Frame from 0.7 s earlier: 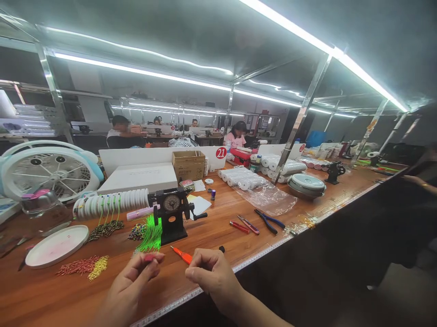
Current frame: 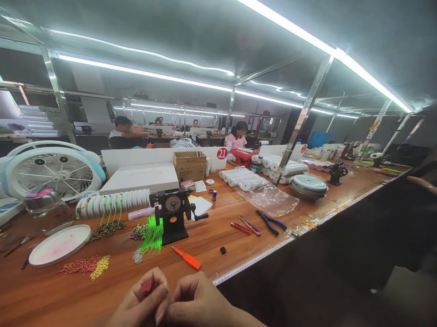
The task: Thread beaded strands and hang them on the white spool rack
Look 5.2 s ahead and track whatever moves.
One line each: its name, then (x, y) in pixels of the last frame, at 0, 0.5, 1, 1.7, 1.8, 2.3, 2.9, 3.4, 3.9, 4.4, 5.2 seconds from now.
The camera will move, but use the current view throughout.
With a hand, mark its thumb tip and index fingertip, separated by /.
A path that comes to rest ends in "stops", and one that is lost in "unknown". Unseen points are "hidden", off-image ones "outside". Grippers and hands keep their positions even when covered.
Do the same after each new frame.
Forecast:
wire with red beads: hidden hidden hidden (51, 284) (56, 279) (99, 275) (168, 253) (168, 253) hidden hidden hidden
right hand: (162, 321)/(173, 316) outside/(196, 325) outside outside outside (168, 287)/(176, 291) (173, 260)/(175, 268) (172, 260)/(175, 267) (168, 261)/(171, 270) (175, 264)/(177, 264) (175, 260)/(180, 267)

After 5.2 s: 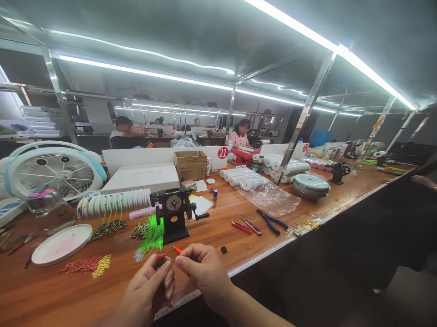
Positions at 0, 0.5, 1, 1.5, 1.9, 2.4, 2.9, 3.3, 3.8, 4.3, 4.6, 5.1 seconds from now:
thin clear line with small beads: (173, 261) (170, 265) (171, 260) (167, 277) (172, 266) (175, 262) (178, 261) stops
left hand: (175, 259)/(170, 272) (172, 259)/(164, 262) (175, 263)/(169, 263) (165, 258)/(159, 263) (179, 266)/(179, 285) (168, 260)/(167, 264) (170, 262)/(166, 267) (172, 262)/(169, 266) (168, 260)/(164, 270) stops
right hand: (176, 260)/(181, 267) (176, 270)/(177, 271) (173, 259)/(173, 265) (170, 296)/(181, 296) (170, 263)/(176, 267) (185, 262)/(190, 266) (194, 261)/(199, 263) (194, 259)/(201, 263) (195, 259)/(201, 262) (193, 261)/(200, 264) stops

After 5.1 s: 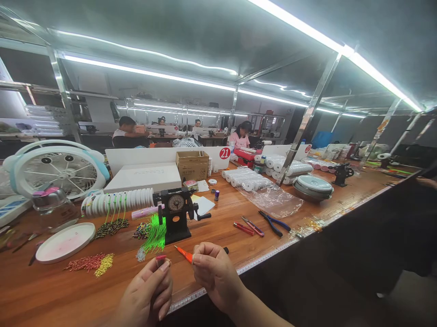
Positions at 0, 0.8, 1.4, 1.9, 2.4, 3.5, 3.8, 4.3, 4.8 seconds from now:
thin clear line with small beads: (181, 260) (177, 268) (172, 279) (174, 275) (173, 274) (170, 270) (173, 267) stops
left hand: (173, 261)/(168, 269) (176, 264)/(172, 271) (176, 268)/(171, 270) (180, 270)/(178, 288) (174, 270)/(175, 286) (169, 264)/(167, 269) (171, 260)/(165, 274) (178, 259)/(170, 257) (180, 259)/(171, 252)
right hand: (195, 258)/(200, 264) (181, 271)/(187, 276) (176, 293)/(179, 299) (174, 272)/(178, 278) (175, 272)/(181, 279) (176, 272)/(181, 278) (178, 269)/(183, 273) (176, 274)/(179, 279) (178, 269)/(180, 274)

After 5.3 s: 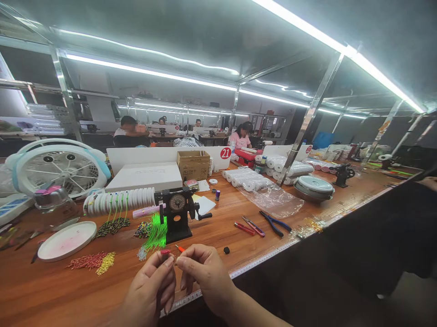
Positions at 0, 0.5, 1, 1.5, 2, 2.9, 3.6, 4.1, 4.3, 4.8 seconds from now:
left hand: (177, 258)/(171, 258) (180, 263)/(175, 266) (175, 257)/(174, 266) (182, 262)/(179, 279) (175, 258)/(173, 267) (173, 257)/(166, 273) (177, 260)/(166, 280) (175, 258)/(166, 278) (175, 260)/(165, 280) (176, 260)/(164, 281)
right hand: (178, 259)/(179, 266) (173, 264)/(173, 262) (179, 266)/(183, 272) (178, 261)/(181, 268) (185, 256)/(188, 263) (186, 254)/(190, 263) (188, 256)/(189, 266) (188, 260)/(188, 269) stops

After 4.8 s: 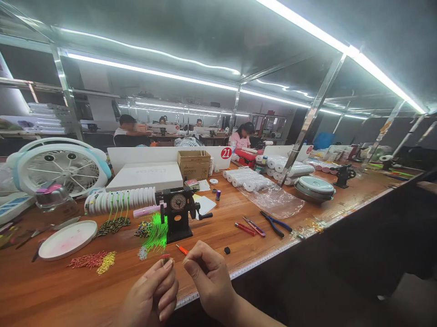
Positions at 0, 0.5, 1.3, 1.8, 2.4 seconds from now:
thin clear line with small beads: (178, 261) (178, 262) (177, 260) (177, 264) (170, 276)
left hand: (177, 260)/(165, 281) (177, 262)/(167, 281) (178, 262)/(168, 274) (177, 262)/(174, 269) (168, 261)/(164, 260)
right hand: (188, 263)/(187, 271) (185, 263)/(186, 273) (187, 259)/(187, 268) (180, 269)/(183, 271) (177, 289)/(183, 294)

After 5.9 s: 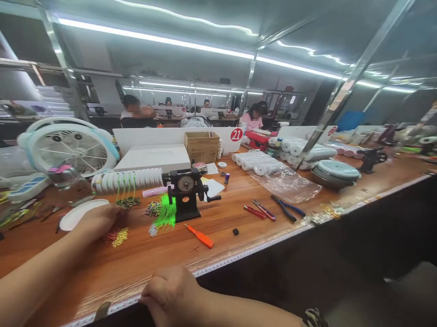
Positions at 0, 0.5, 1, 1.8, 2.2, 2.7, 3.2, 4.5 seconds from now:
thin clear line with small beads: hidden hidden hidden (147, 245) (147, 245) (150, 244) (160, 243) (178, 231)
wire with dark beads: (123, 207) (130, 223) (141, 247) (147, 236) (148, 236) (152, 239) (158, 238) (181, 226)
right hand: (143, 307)/(150, 302) (142, 312)/(157, 306) (155, 271)/(161, 276) (150, 254)/(155, 259) (145, 250)/(158, 255) (149, 243)/(157, 259) (164, 242)/(169, 245) (180, 236)/(181, 240)

